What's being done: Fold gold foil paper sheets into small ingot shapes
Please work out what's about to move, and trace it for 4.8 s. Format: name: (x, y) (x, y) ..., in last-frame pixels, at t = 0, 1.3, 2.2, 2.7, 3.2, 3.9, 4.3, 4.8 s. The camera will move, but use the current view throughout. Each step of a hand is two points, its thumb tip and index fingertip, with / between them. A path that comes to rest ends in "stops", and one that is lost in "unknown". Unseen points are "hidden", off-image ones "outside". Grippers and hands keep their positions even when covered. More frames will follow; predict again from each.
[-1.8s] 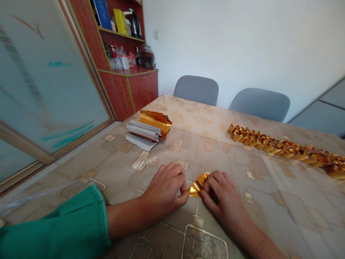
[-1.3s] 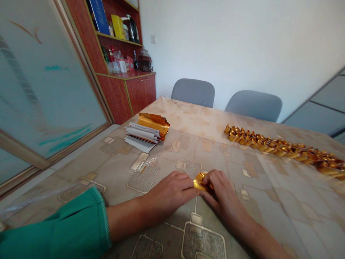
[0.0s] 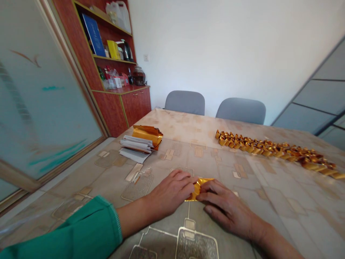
small folded gold foil piece: (198, 188) (195, 191) (200, 203) (198, 203) (198, 196) (198, 193) stops
left hand: (192, 194)/(193, 192) (189, 191)/(194, 179) unknown
right hand: (207, 205)/(195, 200) (207, 184)/(209, 188) (210, 213)/(207, 216) (206, 216)/(204, 218) (206, 194)/(203, 199) (203, 191)/(205, 196) (204, 191)/(205, 193) (202, 189)/(204, 189)

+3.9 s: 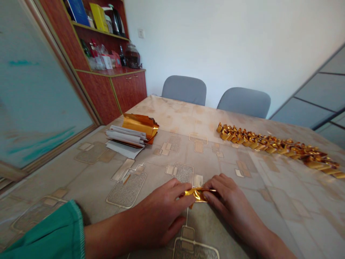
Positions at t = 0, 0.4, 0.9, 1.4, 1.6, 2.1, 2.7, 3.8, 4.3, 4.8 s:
left hand: (182, 217)/(201, 203) (183, 218)/(199, 204) (186, 217)/(200, 206) (184, 216)/(200, 205) (186, 220)/(200, 203) (187, 241)/(199, 206) (186, 244)/(197, 205) (189, 233)/(193, 210) (192, 197)/(191, 187) (198, 202)/(197, 202)
right hand: (203, 192)/(204, 197) (203, 191)/(205, 193) (201, 188)/(204, 189) (200, 193)/(200, 191) (200, 193)/(200, 192) (200, 201)/(200, 195) (216, 205)/(208, 190) (219, 200)/(209, 192) (209, 189)/(209, 189) (207, 195)/(209, 202)

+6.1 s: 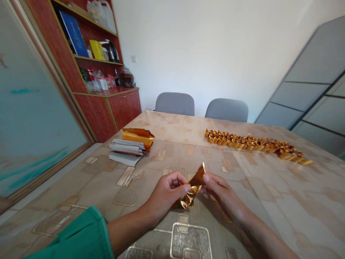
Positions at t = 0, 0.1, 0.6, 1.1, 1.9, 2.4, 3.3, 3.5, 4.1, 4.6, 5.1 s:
small folded gold foil piece: (193, 187) (192, 184) (189, 183) (192, 180) (195, 191) (183, 185) (184, 181) (185, 181) (187, 184) (186, 184) (183, 182)
left hand: (194, 185)/(187, 189) (192, 181)/(186, 185) (189, 180)/(184, 183) (187, 181)/(185, 185) (192, 186)/(194, 193) (187, 182)/(187, 181) (189, 184)/(189, 182) (190, 184)/(193, 185) (193, 189)/(196, 188) (192, 188)/(193, 190) (188, 182)/(190, 182)
right hand: (201, 179)/(196, 187) (197, 188)/(190, 190) (187, 195)/(190, 202) (191, 209)/(190, 197) (205, 198)/(194, 198) (193, 200)/(184, 198) (191, 184)/(194, 192) (192, 186)/(196, 194) (192, 192)/(197, 198) (189, 195)/(192, 197) (193, 189)/(195, 183)

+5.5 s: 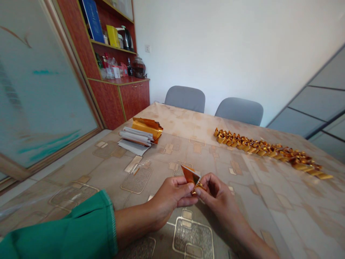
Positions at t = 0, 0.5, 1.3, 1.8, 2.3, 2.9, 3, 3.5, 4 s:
small folded gold foil piece: (193, 180) (192, 179) (198, 181) (194, 178) (193, 179) (200, 185) (204, 182) (193, 174) (199, 193)
left hand: (201, 185)/(200, 186) (202, 188)/(201, 185) (206, 195)/(203, 202) (200, 185)/(199, 187) (201, 187)/(196, 191) (198, 186)/(194, 175) (195, 187)/(199, 178) (189, 173)/(187, 174) (202, 186)/(193, 185)
right hand: (196, 187)/(202, 190) (198, 186)/(203, 193) (201, 184)/(203, 192) (202, 187)/(202, 189) (198, 188)/(199, 192) (202, 184)/(204, 191) (205, 182)/(207, 188) (219, 173)/(214, 189) (201, 186)/(206, 196)

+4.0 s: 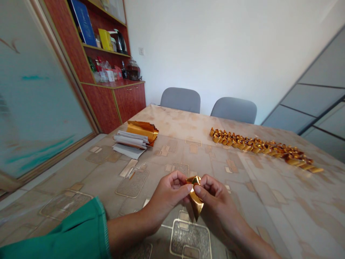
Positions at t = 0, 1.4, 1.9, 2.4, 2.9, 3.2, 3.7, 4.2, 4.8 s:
small folded gold foil piece: (195, 194) (192, 186) (192, 187) (191, 182) (191, 187) (192, 183) (194, 182) (194, 182) (193, 185)
left hand: (198, 186)/(188, 186) (190, 180)/(185, 178) (190, 181)/(186, 180) (192, 182)/(188, 180) (190, 181)/(186, 179) (193, 186)/(191, 183) (194, 185)/(194, 184) (192, 180)/(192, 184) (194, 185)/(191, 188)
right hand: (197, 187)/(202, 196) (196, 200)/(185, 189) (198, 202)/(185, 193) (196, 194)/(191, 190) (197, 200)/(188, 197) (195, 189)/(197, 197) (195, 186)/(199, 196) (195, 184)/(200, 193) (192, 188)/(199, 197)

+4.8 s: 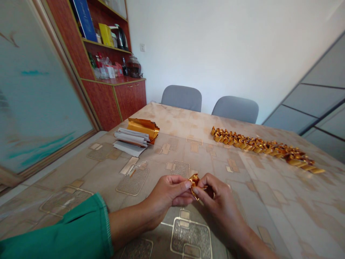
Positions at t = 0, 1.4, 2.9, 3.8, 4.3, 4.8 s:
left hand: (196, 184)/(192, 187) (201, 192)/(192, 192) (198, 188)/(192, 188) (199, 188)/(193, 188) (197, 184)/(191, 185) (195, 179)/(190, 177)
right hand: (194, 187)/(200, 196) (196, 186)/(197, 192) (197, 187)/(201, 192) (195, 189)/(201, 193) (200, 185)/(203, 193) (200, 182)/(203, 190)

